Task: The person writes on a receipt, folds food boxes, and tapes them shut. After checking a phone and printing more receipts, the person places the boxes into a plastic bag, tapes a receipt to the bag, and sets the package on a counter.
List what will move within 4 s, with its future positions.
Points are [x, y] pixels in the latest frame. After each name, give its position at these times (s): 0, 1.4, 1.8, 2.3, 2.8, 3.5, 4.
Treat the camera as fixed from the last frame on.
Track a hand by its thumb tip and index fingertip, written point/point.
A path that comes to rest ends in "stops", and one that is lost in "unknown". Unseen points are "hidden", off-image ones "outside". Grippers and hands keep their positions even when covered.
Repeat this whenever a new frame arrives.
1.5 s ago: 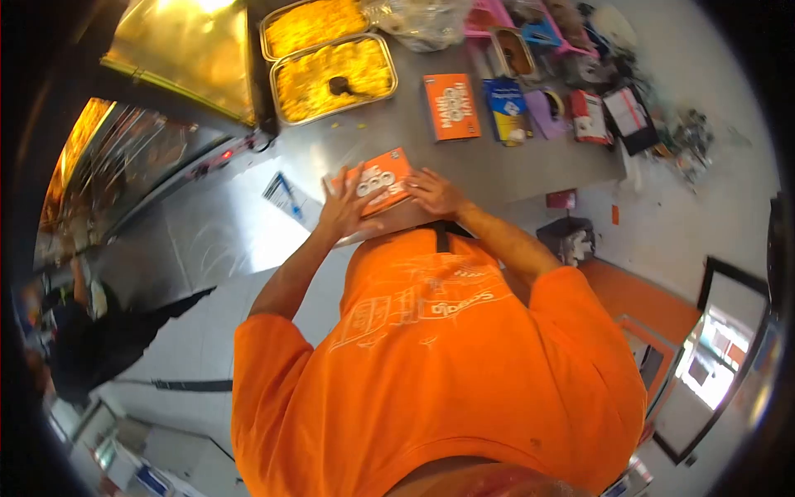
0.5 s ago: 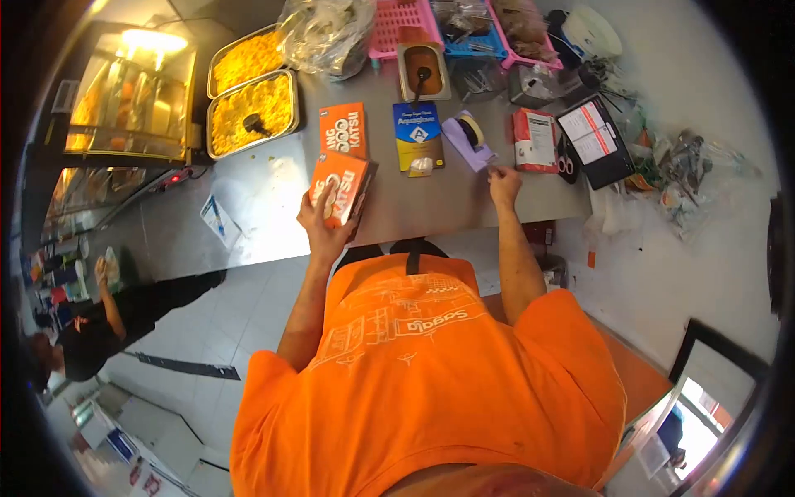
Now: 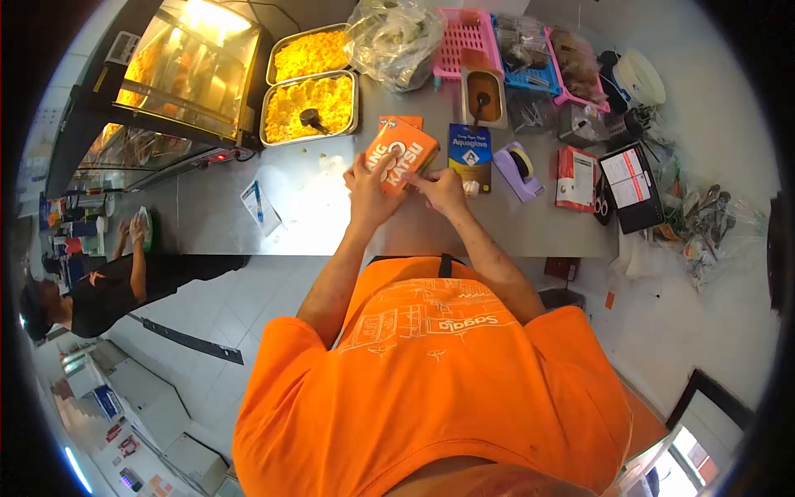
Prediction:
orange food box: [400, 155] [399, 192] stops
white paper receipt: [261, 207] [263, 203] [391, 176] [401, 189] [402, 192] [406, 195] [407, 199]
left hand: [407, 187]/[399, 151] [265, 208]/[266, 212] [379, 210]/[382, 192] [398, 219]/[402, 204] [399, 222]/[401, 207] [391, 238]/[402, 207] [399, 244]/[408, 210]
right hand: [409, 178]/[422, 188] [512, 187]/[511, 189] [501, 216]/[501, 219] [393, 150]/[399, 150] [421, 139]/[428, 131] [506, 219]/[506, 222] [406, 231]/[422, 241]

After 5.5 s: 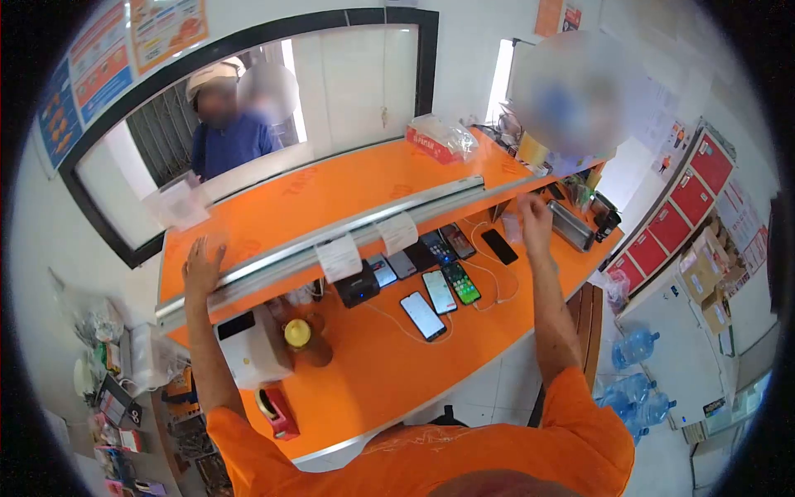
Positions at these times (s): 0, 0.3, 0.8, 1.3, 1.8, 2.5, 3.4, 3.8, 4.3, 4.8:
red food box in a tied plastic bag: [441, 138] [441, 138] [442, 140] [437, 140] [438, 126] [290, 290] [225, 184] [216, 187] hidden hidden
clear acrylic sign stand: [178, 203] [178, 203] [366, 121] [371, 119] [371, 119] [371, 119] [371, 119] hidden hidden hidden
left hand: [221, 255]/[201, 243] [241, 247]/[225, 238] [411, 174]/[386, 163] [427, 170]/[409, 151] [395, 232]/[381, 223] [294, 308]/[312, 296] [242, 379]/[256, 365] [278, 448]/[291, 438] outside outside
right hand: [517, 199]/[516, 197] [481, 136]/[476, 117] [451, 151]/[444, 129] [452, 149]/[444, 129] [442, 120]/[438, 109] [318, 372]/[293, 328] [235, 179]/[236, 183] [228, 163]/[220, 165] outside outside

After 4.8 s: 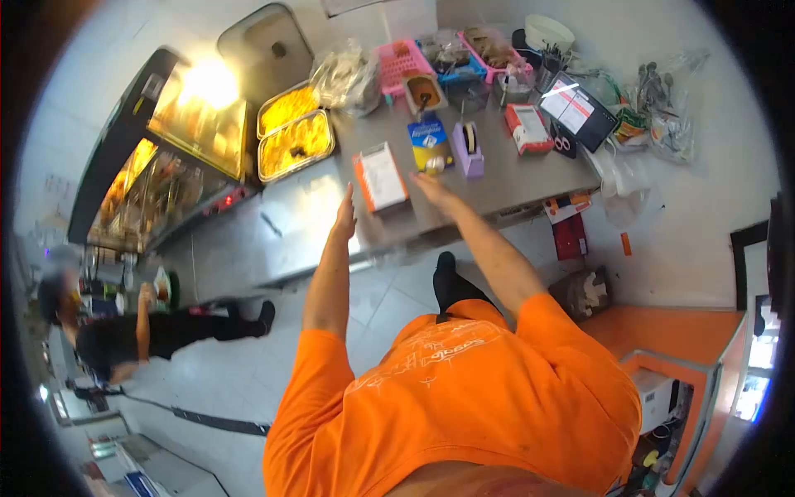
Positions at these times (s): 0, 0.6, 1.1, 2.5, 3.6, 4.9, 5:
small clear plastic packet: hidden hidden hidden [527, 67] [379, 121] hidden hidden
left hand: [349, 187]/[352, 190] [386, 158]/[386, 152] [464, 82]/[467, 79] [517, 69]/[522, 69] [360, 177]/[357, 166] [378, 155]/[385, 155] [377, 159]/[384, 166]
right hand: [413, 175]/[413, 177] [524, 63]/[529, 55] [526, 79]/[527, 80] [565, 76]/[561, 72] [390, 133]/[390, 121] [398, 180]/[406, 198] [398, 171]/[399, 187]

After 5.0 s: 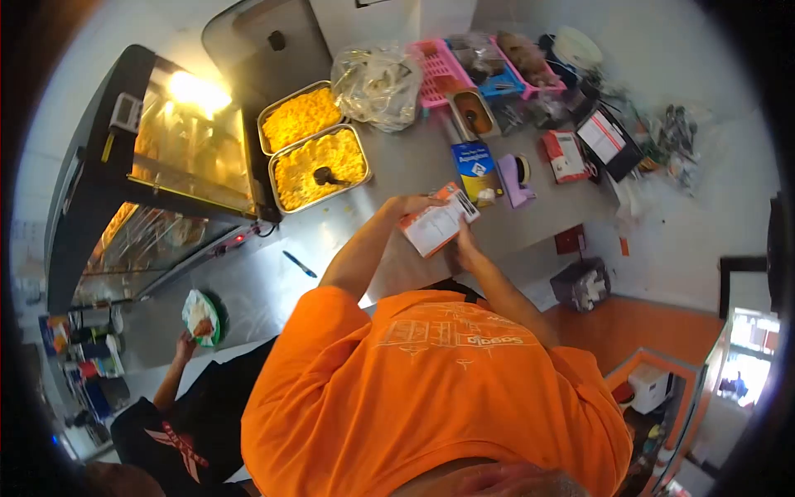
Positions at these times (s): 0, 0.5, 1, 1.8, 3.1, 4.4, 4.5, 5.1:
orange food box: [439, 220] [417, 213] stops
white paper receipt: [439, 222] [420, 213] stops
clear plastic carrier bag: hidden hidden [647, 191] [674, 189] [686, 351] [664, 343] [655, 343] [705, 348]
left hand: [444, 201]/[443, 203] [399, 187]/[376, 180] [598, 173]/[592, 155] [653, 193]/[646, 189] [661, 331]/[658, 332] [612, 306]/[619, 298] [612, 323]/[618, 313] [668, 369]/[682, 347]
right hand: [462, 213]/[454, 222] [538, 175]/[531, 175] [645, 198]/[645, 199] [684, 203]/[684, 198] [704, 391]/[712, 385] [651, 351]/[660, 345] [644, 349]/[649, 343] [685, 357]/[688, 347]

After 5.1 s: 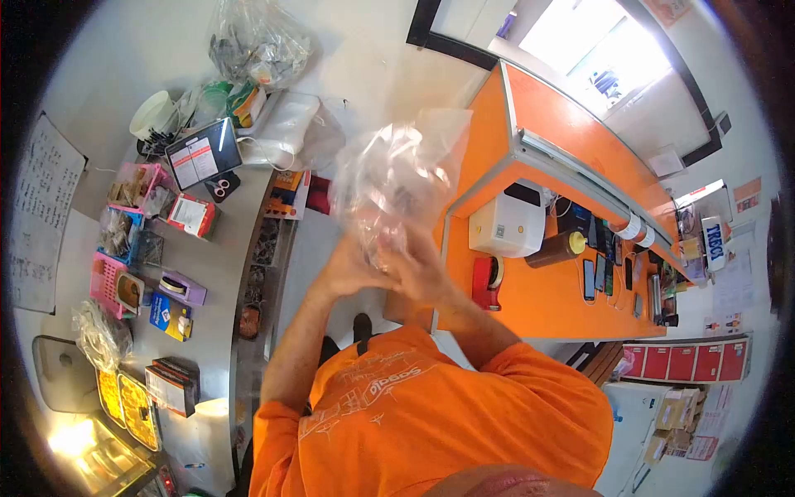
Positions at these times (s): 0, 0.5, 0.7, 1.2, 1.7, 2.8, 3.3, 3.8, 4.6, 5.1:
orange food box: [169, 389] [169, 389] [169, 389] [169, 389] [169, 389] [169, 389] [170, 388] [162, 367] [202, 426] [190, 440]
white paper receipt: [165, 391] [165, 391] [165, 391] [165, 391] [165, 391] [165, 391] [163, 389] [155, 371] [196, 429] [181, 445]
clear plastic carrier bag: [397, 180] [426, 223] [395, 209] [337, 320] [262, 372] [186, 446] [169, 452] [173, 456] [198, 450] [172, 454]
left hand: [396, 271]/[384, 221] [377, 239]/[376, 229] [338, 186]/[335, 169] [317, 343]/[318, 330] [225, 390]/[229, 389] [207, 469]/[206, 458] [173, 440]/[180, 441] [150, 424]/[158, 422] [214, 464]/[218, 462] [203, 473]/[201, 469]
right hand: [389, 234]/[382, 213] [454, 243]/[437, 212] [474, 205]/[477, 185] [371, 307]/[370, 311] [301, 316]/[296, 322] [185, 435]/[185, 449] [147, 399]/[138, 386] [141, 374]/[153, 377] [181, 429]/[180, 421] [144, 438]/[145, 433]

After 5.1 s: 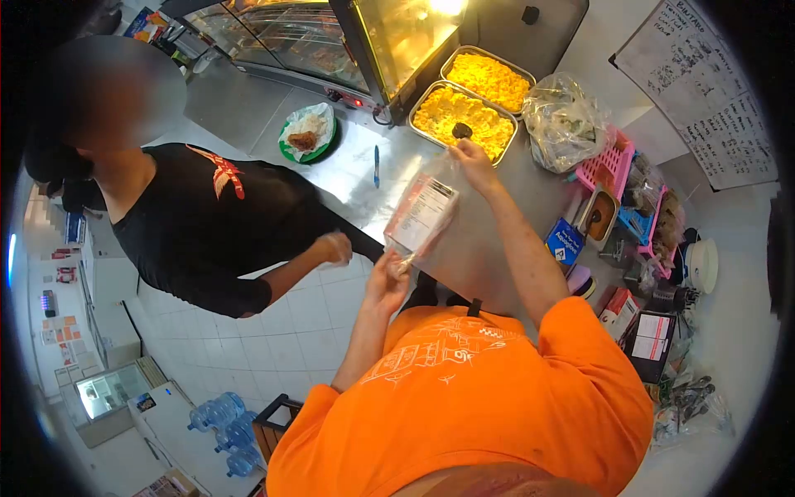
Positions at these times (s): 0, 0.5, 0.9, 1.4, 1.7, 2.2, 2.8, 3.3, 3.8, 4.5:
orange food box: [422, 215] [423, 213] [450, 229] [458, 237] [458, 237] [525, 268] [573, 280] [500, 264] stops
orange food box: hidden hidden hidden hidden hidden [520, 294] [577, 319] [511, 277] hidden hidden
white paper receipt: [425, 215] [426, 214] [454, 235] hidden hidden hidden [589, 282] [508, 265] stops
clear plastic carrier bag: [422, 211] [427, 217] [457, 236] [467, 232] [464, 236] [539, 279] [604, 298] [517, 268] [513, 274] [507, 269]
left hand: [387, 251]/[393, 250] [366, 200]/[371, 210] [429, 189]/[428, 191] [462, 239]/[469, 224] [467, 252]/[491, 228] [535, 236]/[548, 231] [641, 268]/[649, 250] [517, 261]/[505, 256] [504, 282]/[505, 277] [502, 279]/[502, 277]
right hand: [448, 155]/[452, 157] [487, 184]/[483, 165] [503, 228]/[505, 207] [453, 236]/[471, 212] [466, 228]/[477, 219] [532, 298]/[566, 280] [614, 285]/[612, 277] [614, 242]/[612, 240] [635, 244]/[632, 240] [515, 283]/[512, 286]

